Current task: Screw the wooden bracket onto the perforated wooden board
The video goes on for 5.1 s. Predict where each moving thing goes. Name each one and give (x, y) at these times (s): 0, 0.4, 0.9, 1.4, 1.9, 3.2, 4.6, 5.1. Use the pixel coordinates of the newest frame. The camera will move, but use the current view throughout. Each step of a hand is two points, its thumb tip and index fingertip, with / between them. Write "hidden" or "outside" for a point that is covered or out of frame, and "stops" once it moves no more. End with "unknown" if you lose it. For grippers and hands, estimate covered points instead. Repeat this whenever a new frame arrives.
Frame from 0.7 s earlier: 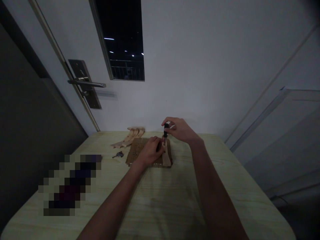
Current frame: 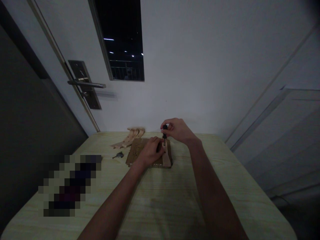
right hand: (162, 132)/(161, 130) (163, 131)/(162, 130) (163, 131)/(160, 129) (162, 131)/(165, 131) (162, 130)/(162, 131) (163, 131)/(162, 126) (166, 130)/(170, 129) (167, 130)/(168, 129)

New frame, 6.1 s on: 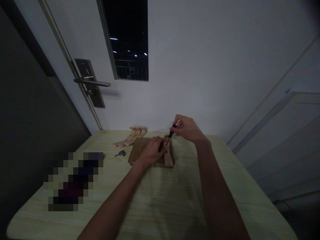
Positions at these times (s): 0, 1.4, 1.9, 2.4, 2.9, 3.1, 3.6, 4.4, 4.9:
right hand: (172, 129)/(174, 127) (170, 129)/(167, 125) (166, 130)/(172, 129) (167, 128)/(169, 129) (171, 130)/(166, 127) (170, 129)/(166, 127) (167, 130)/(169, 128) (168, 131)/(164, 129) (166, 131)/(164, 130)

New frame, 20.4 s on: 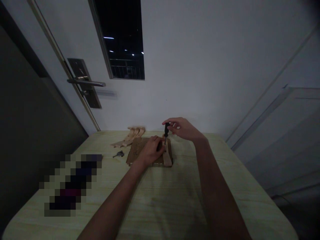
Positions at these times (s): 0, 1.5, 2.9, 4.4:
right hand: (169, 127)/(163, 125) (161, 130)/(171, 129) (164, 130)/(170, 128) (166, 131)/(166, 129)

